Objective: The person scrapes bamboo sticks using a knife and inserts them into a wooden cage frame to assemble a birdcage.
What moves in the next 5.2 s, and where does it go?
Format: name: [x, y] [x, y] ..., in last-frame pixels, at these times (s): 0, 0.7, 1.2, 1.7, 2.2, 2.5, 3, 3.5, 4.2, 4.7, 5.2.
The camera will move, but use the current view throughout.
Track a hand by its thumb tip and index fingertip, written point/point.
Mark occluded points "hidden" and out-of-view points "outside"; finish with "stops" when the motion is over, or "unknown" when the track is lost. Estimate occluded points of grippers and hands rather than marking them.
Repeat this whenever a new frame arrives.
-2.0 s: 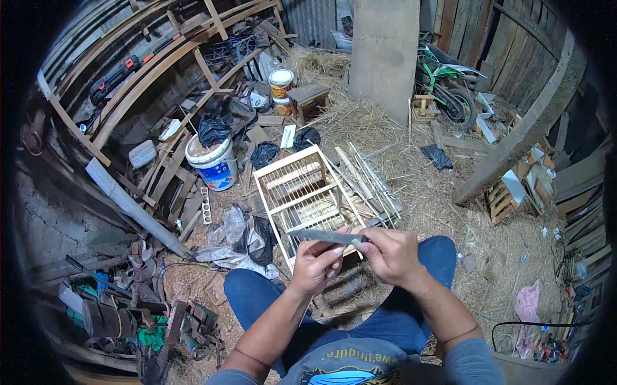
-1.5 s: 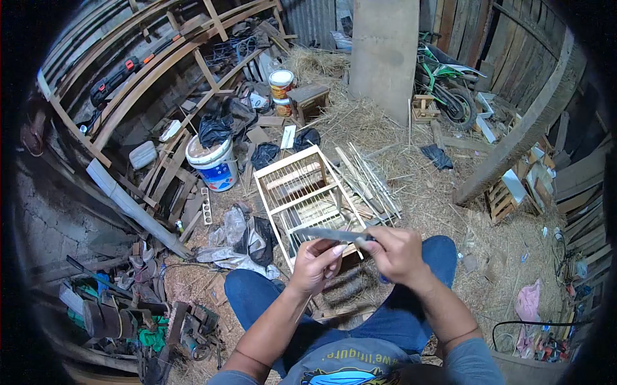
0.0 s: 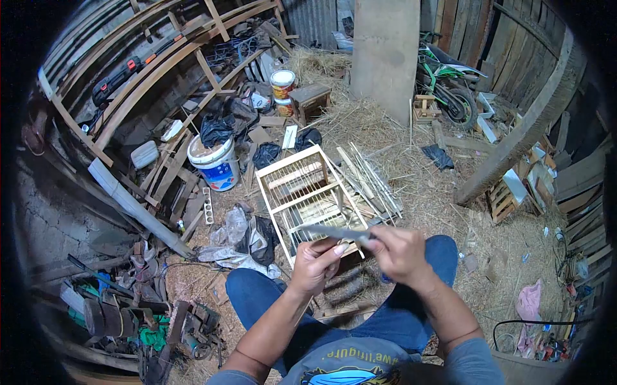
knife with black handle: [351, 234] [352, 232] [356, 225] [347, 235] [370, 215] [352, 231] [354, 229] [362, 219] [353, 227] [355, 204] [338, 244]
thin bamboo stick: [323, 270] [324, 270] [322, 270] [322, 271] [318, 270] [320, 270] [322, 269] [321, 270] [323, 277] [335, 265] [322, 272]
left hand: [342, 249]/[347, 232] [340, 241]/[349, 233] [336, 239]/[345, 233] [338, 243]/[345, 228] [330, 241]/[342, 229] [336, 245]/[346, 229] [338, 246]/[348, 227] [338, 245]/[347, 227] [341, 254]/[351, 236] [344, 255]/[347, 236] [333, 249]/[339, 233]
right hand: [370, 237]/[373, 232] [369, 238]/[372, 231] [371, 230]/[374, 225] [363, 241]/[366, 235] [379, 224]/[380, 220] [367, 235]/[369, 230] [370, 234]/[370, 229] [375, 224]/[375, 221] [368, 230]/[368, 227] [364, 213]/[354, 210] [354, 250]/[352, 242]

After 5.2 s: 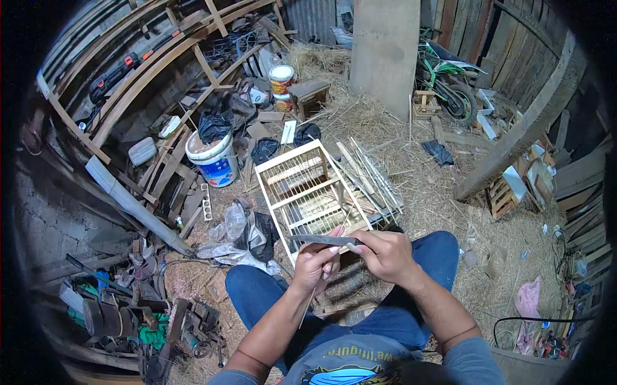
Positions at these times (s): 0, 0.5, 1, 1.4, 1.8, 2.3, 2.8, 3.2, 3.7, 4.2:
knife with black handle: [340, 241] [358, 220] [345, 237] [347, 235] [372, 209] [346, 236] [355, 228] [353, 233] [366, 215] [353, 233]
right hand: [357, 247]/[355, 238] [372, 227]/[369, 221] [361, 244]/[358, 236] [364, 241]/[361, 233] [385, 219]/[383, 211] [364, 242]/[361, 235] [371, 233]/[369, 227] [368, 238]/[366, 230] [380, 224]/[377, 217] [368, 240]/[365, 232]

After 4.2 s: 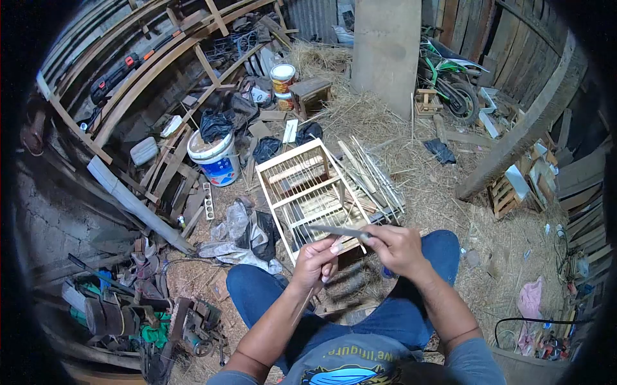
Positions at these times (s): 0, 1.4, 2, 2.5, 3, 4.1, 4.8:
knife with black handle: [353, 233] [357, 228] [374, 182] [374, 173] [355, 226] [348, 232] [350, 230]
thin bamboo stick: [322, 264] [323, 265] [348, 250] [344, 241] [332, 262] [321, 273] [319, 273]
left hand: [335, 245]/[343, 233] [335, 247]/[347, 234] [350, 253]/[355, 243] [352, 238]/[355, 226] [342, 234]/[347, 218] [333, 238]/[346, 225] [332, 236]/[345, 222]
right hand: [369, 239]/[365, 231] [373, 233]/[370, 226] [364, 202]/[365, 215] [363, 191]/[363, 204] [367, 235]/[370, 227] [361, 239]/[365, 234] [364, 236]/[368, 232]

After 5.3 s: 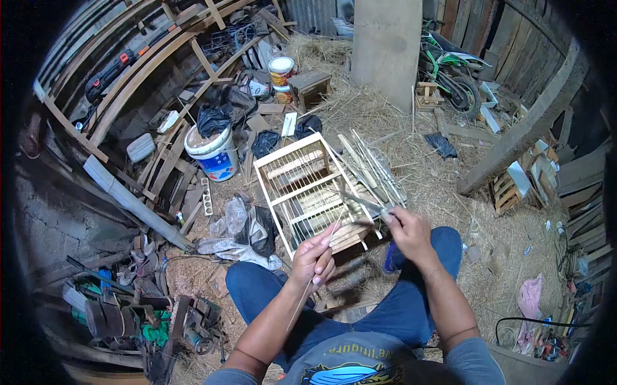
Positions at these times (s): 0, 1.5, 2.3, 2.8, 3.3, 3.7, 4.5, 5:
knife with black handle: [374, 207] [366, 186] [357, 233] [360, 229] [362, 232] [372, 224] [362, 236] [371, 222]
thin bamboo stick: [313, 275] [341, 258] [337, 259] [334, 260] stops
left hand: [325, 240]/[339, 225] [351, 237]/[359, 230] [348, 239]/[355, 223] [345, 238]/[355, 234] stops
right hand: [386, 217]/[386, 217] [357, 212]/[358, 213] [372, 239]/[372, 232] [376, 235]/[378, 228] [376, 238]/[377, 231] [384, 228]/[385, 223] [379, 243]/[380, 235] [385, 232]/[386, 226]

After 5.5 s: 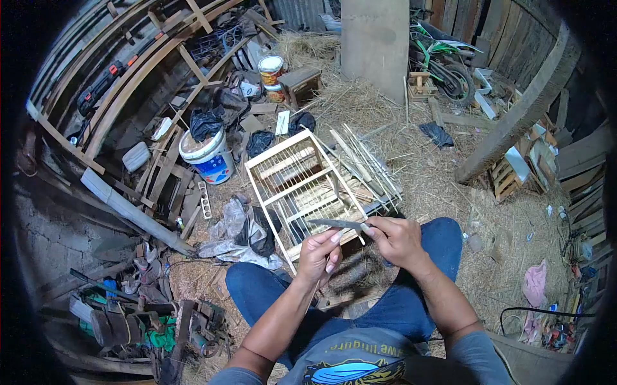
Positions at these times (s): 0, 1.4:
right hand: [370, 229]/[369, 223] [366, 242]/[365, 231]

